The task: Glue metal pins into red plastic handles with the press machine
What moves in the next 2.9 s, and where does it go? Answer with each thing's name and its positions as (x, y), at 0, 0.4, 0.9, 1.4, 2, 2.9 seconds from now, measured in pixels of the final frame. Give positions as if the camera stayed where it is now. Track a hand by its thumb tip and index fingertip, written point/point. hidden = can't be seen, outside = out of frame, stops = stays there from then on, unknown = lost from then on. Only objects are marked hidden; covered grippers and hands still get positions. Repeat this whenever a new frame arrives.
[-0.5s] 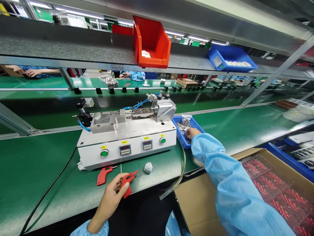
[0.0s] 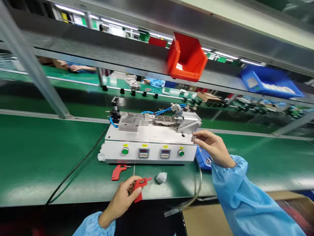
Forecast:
red plastic handle: (140, 187) (140, 182) (140, 183) (139, 179) (130, 114) (127, 118)
small metal pin: (193, 138) (137, 113) (139, 111) hidden hidden hidden
left hand: (141, 186)/(143, 181) (140, 183)/(143, 177) (140, 185)/(143, 179) (140, 178)/(141, 174) (129, 117)/(131, 112) (126, 147)/(126, 146)
right hand: (193, 139)/(191, 134) (139, 115)/(137, 113) (142, 113)/(139, 112) (159, 132)/(156, 130) (173, 172)/(170, 171) (181, 164)/(179, 158)

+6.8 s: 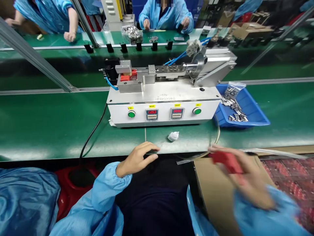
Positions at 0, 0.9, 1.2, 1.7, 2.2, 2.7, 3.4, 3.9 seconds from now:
left hand: (157, 153)/(159, 150) (150, 137)/(148, 137) (146, 136)/(146, 137) (147, 137)/(146, 138) (148, 138)/(146, 139) stops

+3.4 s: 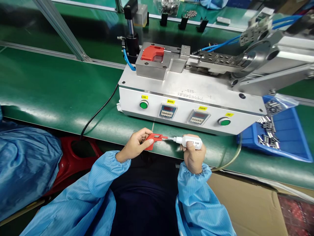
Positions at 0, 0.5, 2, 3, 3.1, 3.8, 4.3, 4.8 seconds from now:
small white glue bottle: (190, 142) (190, 142) (189, 142) (189, 142) (189, 142) (189, 142) (186, 142) (183, 143)
right hand: (186, 138)/(183, 137) (186, 138)/(183, 137) (184, 138)/(182, 137) (186, 140)/(183, 139) (186, 140)/(183, 139) (185, 140)/(182, 138) (180, 141)/(180, 136) (177, 141)/(177, 137)

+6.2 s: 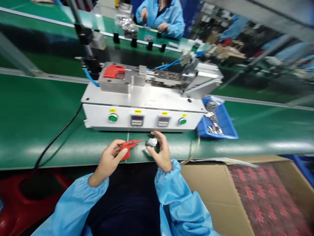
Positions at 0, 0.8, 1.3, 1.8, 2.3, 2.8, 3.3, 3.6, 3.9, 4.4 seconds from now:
red plastic handle: (127, 147) (129, 151) (131, 150) (132, 146) stops
small metal pin: hidden hidden (223, 124) (155, 89) (124, 58) (133, 62) (137, 56) (135, 59) stops
left hand: (129, 147)/(126, 144) (130, 149)/(128, 145) (130, 149)/(129, 145) (133, 144)/(133, 143) stops
right hand: (147, 145)/(153, 131) (209, 126)/(214, 125) (225, 125)/(225, 121) (152, 89)/(153, 86) (126, 60)/(121, 58) (135, 62)/(131, 62) (133, 52)/(137, 52) (134, 58)/(134, 57) (137, 60)/(133, 60) (135, 61)/(132, 60)

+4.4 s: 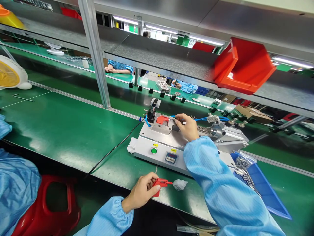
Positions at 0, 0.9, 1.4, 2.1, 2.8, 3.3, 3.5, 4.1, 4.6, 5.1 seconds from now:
left hand: (159, 185)/(159, 184) (160, 185)/(159, 185) (160, 185)/(159, 185) (159, 186)/(159, 184) (159, 187)/(159, 185) (159, 186)/(159, 186) (160, 187)/(159, 185) (160, 186)/(159, 185) (160, 186)/(159, 186) (157, 180)/(156, 176)
right hand: (175, 120)/(173, 118) (176, 120)/(173, 116) (176, 120)/(174, 119) (175, 121)/(174, 120) (175, 120)/(175, 119) (176, 116)/(179, 116) (175, 116)/(177, 115) (175, 119)/(171, 118) (174, 120)/(169, 120) (174, 131)/(170, 122)

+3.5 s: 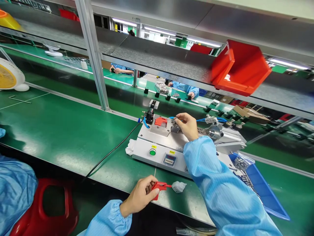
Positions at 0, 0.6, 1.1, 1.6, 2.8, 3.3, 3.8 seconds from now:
red plastic handle: (160, 121) (160, 121) (160, 121) (160, 121) (161, 121) (189, 145) (192, 148)
red plastic handle: (158, 188) (158, 188) (158, 188) (154, 184) (133, 178) (160, 121) (164, 121)
left hand: (158, 189)/(158, 187) (158, 188)/(157, 187) (158, 188)/(158, 188) (155, 182)/(155, 177) (139, 178)/(135, 173) (157, 124)/(159, 120) (163, 126)/(162, 124)
right hand: (173, 117)/(175, 117) (173, 121)/(169, 119) (172, 121)/(167, 122) (173, 132)/(169, 123) (163, 120)/(161, 120) (191, 142)/(188, 142) (194, 146)/(191, 144)

